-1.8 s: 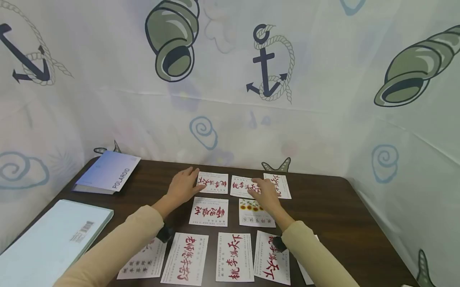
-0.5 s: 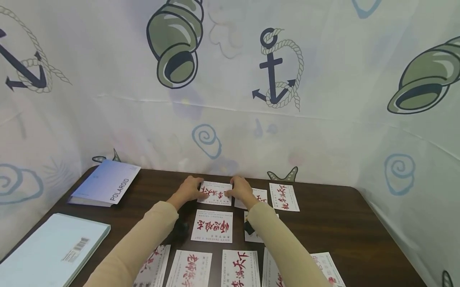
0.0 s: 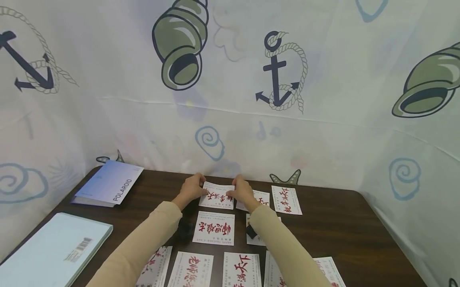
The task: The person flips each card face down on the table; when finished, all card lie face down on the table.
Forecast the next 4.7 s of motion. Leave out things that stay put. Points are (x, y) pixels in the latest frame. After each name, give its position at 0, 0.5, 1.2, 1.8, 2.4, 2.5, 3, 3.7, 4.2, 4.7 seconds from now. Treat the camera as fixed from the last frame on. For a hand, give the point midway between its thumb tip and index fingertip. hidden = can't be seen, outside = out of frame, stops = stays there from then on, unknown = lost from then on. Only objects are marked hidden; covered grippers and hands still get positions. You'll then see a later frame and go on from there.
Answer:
white card with red calligraphy: (217, 196) (216, 189) (206, 187) (205, 193) stops
white card with red calligraphy: (256, 199) (256, 199) (256, 199) (256, 199) (254, 201) (253, 201) (253, 200) (248, 190) (248, 181) (248, 195)
left hand: (200, 186) (199, 178) (187, 185) (185, 190) (189, 186) (195, 186) (232, 188) (230, 183) (234, 181) (227, 195)
right hand: (224, 189) (202, 195) (213, 191) (219, 193) (261, 197) (261, 197) (260, 194) (232, 197) (246, 184) (255, 198)

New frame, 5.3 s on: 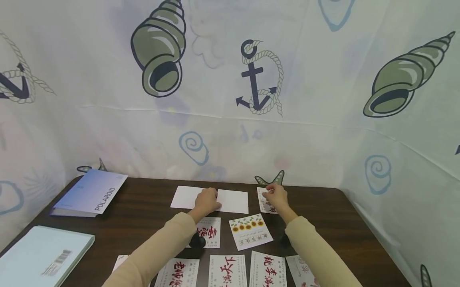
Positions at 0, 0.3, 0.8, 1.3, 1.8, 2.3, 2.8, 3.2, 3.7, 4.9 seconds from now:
white card with vertical red calligraphy: (267, 201) (267, 201) (272, 199) (273, 196) (276, 198) (273, 191) (275, 189) (274, 200) (273, 202) (272, 204)
left hand: (212, 201) (216, 196) (241, 193) (254, 190) (253, 189) (258, 184) (257, 192) (256, 200) (255, 202) (181, 222)
right hand: (259, 192) (276, 194) (273, 193) (273, 192) (271, 193) (263, 196) (277, 191) (277, 202) (277, 204) (212, 224)

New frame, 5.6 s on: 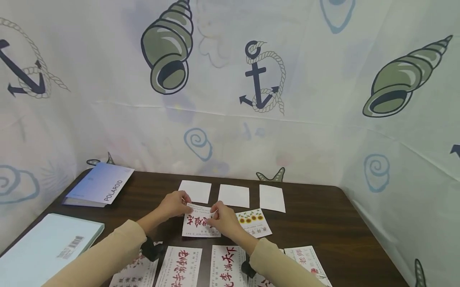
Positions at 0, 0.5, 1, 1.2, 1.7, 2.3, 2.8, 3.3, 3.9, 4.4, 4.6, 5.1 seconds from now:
sunflower card: (252, 224) (252, 224) (252, 224) (252, 224) (248, 226) (251, 224) (250, 223) (250, 222) (241, 220) (245, 215) (246, 220) (246, 224)
left hand: (185, 208) (191, 196) (178, 211) (176, 215) (176, 217) (178, 214) (217, 210) (229, 209) (230, 206) (225, 211) stops
right hand: (203, 217) (192, 215) (208, 217) (207, 223) (228, 211) (253, 214) (254, 215) (253, 214) (232, 215) (254, 214) (256, 223) (256, 226)

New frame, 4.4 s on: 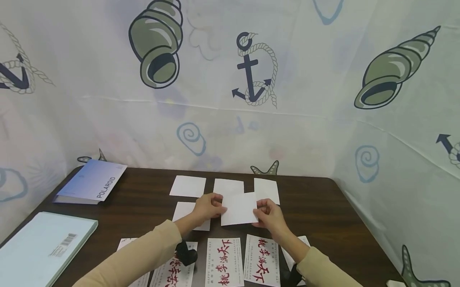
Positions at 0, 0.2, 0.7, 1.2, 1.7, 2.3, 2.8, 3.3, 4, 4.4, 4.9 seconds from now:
pink blossom card: (132, 265) (132, 265) (132, 265) (132, 265) (132, 265) (124, 268) (127, 267) (125, 263) (133, 250) (118, 253) (124, 259)
left hand: (219, 205) (219, 206) (220, 208) (216, 204) (153, 229) (118, 244) (117, 242) (123, 236) (125, 239) (108, 242) (114, 249)
right hand: (248, 207) (250, 216) (250, 219) (238, 208) (172, 236) (146, 244) (145, 243) (116, 263) (139, 251) (130, 257) (138, 265)

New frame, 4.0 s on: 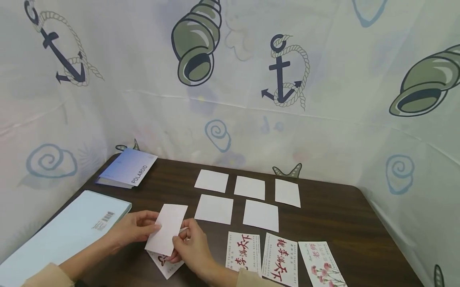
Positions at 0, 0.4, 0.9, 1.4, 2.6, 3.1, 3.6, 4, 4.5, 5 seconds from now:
pink blossom card: (167, 229) (152, 231) (155, 237) (151, 240) stops
white card with bold red lettering: (170, 259) (170, 259) (170, 259) (185, 251) (187, 250) (193, 246) (195, 244) (195, 239) (194, 248) (194, 249)
left hand: (155, 222) (140, 223) (144, 230) (140, 233) (180, 229) (182, 224) (189, 224) (187, 222) (183, 229) (183, 231)
right hand: (168, 234) (159, 239) (165, 247) (166, 251) (202, 238) (180, 247) (187, 244) (200, 244) (203, 252) (216, 240)

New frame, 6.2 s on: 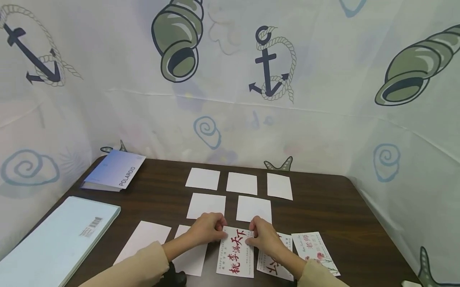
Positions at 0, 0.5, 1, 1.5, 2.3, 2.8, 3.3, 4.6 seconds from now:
white card with vertical red calligraphy: (236, 252) (236, 251) (234, 251) (236, 242) (231, 253) stops
left hand: (220, 231) (220, 230) (222, 231) (226, 226) (217, 233) (217, 234) (217, 235) (258, 229)
right hand: (242, 235) (231, 244) (218, 248) (232, 236) (240, 252) (240, 249) (275, 236) (279, 234)

